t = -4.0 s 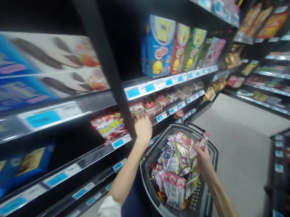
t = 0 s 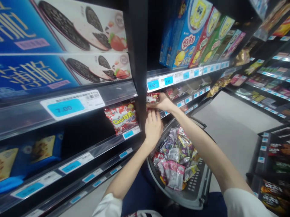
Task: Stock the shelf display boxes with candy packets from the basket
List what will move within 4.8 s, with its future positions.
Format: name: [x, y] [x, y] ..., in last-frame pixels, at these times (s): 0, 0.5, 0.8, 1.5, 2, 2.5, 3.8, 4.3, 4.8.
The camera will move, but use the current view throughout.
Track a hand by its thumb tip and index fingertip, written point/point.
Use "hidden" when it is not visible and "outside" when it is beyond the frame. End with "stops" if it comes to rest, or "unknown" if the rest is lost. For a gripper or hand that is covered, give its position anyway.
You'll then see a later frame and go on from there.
pink peach candy packet: [175, 174] [175, 174] [175, 174] [175, 174] [175, 174] [175, 174] [185, 142] [188, 144] [190, 141]
left hand: [160, 120]/[157, 110] [160, 120]/[157, 112] [159, 119]/[158, 115] [159, 120]/[157, 116] [165, 127]/[166, 122] [177, 159]/[172, 159] [185, 147]/[186, 139] [184, 144]/[185, 143] [184, 151]/[184, 144]
right hand: [146, 107]/[149, 102] [151, 107]/[149, 99] [147, 106]/[147, 102] [146, 100]/[146, 99] [197, 140]/[196, 138] [184, 171]/[180, 167] [192, 139]/[191, 139] [196, 138]/[201, 137] [194, 138]/[199, 137]

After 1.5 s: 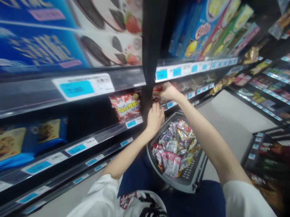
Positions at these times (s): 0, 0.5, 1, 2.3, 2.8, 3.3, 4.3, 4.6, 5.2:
pink peach candy packet: [172, 164] [172, 164] [172, 164] [185, 136] [187, 138] [189, 135] stops
left hand: [162, 113]/[161, 109] [167, 121]/[169, 116] [175, 151]/[171, 151] [184, 140]/[186, 134] [184, 138]/[185, 137] [184, 144]/[183, 138] [184, 147]/[183, 139] [183, 148]/[183, 139] [184, 147]/[184, 136]
right hand: [151, 91]/[151, 91] [197, 135]/[196, 133] [181, 163]/[177, 159] [192, 133]/[191, 134] [196, 133]/[201, 132] [195, 133]/[198, 132] [198, 131]/[197, 132] stops

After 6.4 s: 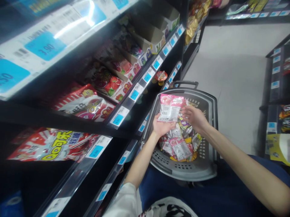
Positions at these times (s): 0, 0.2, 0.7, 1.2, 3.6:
pink peach candy packet: [170, 108] [171, 108] [174, 111] [178, 107] [131, 57]
left hand: [160, 111]/[175, 112] [160, 111]/[173, 112] [180, 124]/[169, 105] [176, 118]/[172, 109] [173, 127]/[175, 125]
right hand: [185, 107]/[183, 110] [183, 108]/[182, 110] [175, 114]/[178, 112] [180, 110]/[184, 108] [129, 63]/[132, 64]

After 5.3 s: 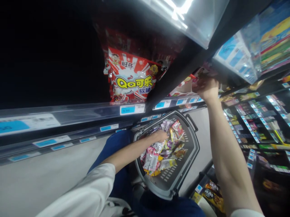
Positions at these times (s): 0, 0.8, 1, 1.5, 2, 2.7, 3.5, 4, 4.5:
pink peach candy packet: [203, 75] [201, 83] stops
purple grape candy packet: hidden hidden hidden hidden [179, 143] [183, 128] [182, 135] stops
right hand: [194, 89]/[196, 84] [191, 125]/[187, 124] [168, 154]/[164, 155] [168, 156]/[163, 154] [189, 147]/[185, 142] [190, 142]/[184, 145] [177, 144]/[182, 155] [178, 146]/[175, 150] [182, 146]/[178, 152]

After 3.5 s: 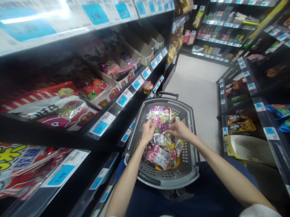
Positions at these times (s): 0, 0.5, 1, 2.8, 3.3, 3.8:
purple grape candy packet: [160, 119] [160, 120] [160, 119] hidden hidden [153, 122]
left hand: [156, 121]/[157, 122] [155, 120]/[157, 122] [155, 120]/[155, 117] unknown
right hand: [163, 131]/[175, 134] [163, 133]/[167, 135] [165, 130]/[169, 135] [152, 170]/[153, 171] [147, 193]/[152, 179] [148, 184]/[153, 171]

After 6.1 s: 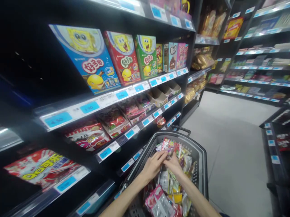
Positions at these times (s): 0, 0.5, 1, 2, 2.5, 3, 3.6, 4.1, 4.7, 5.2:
purple grape candy packet: [168, 151] [173, 146] [188, 115] [167, 91] hidden hidden hidden hidden hidden hidden
red and white candy packet: [172, 144] [172, 144] [172, 144] [172, 144] [172, 144] [172, 144] [171, 149] [174, 149] [168, 159] [172, 163]
left hand: [161, 163]/[169, 154] [139, 143]/[142, 144] [136, 149]/[140, 146] [134, 150]/[138, 147] [135, 150]/[139, 147] [136, 148]/[139, 145] [138, 146]/[140, 143] [142, 149]/[146, 146] [163, 174]/[163, 153] [164, 184]/[171, 172]

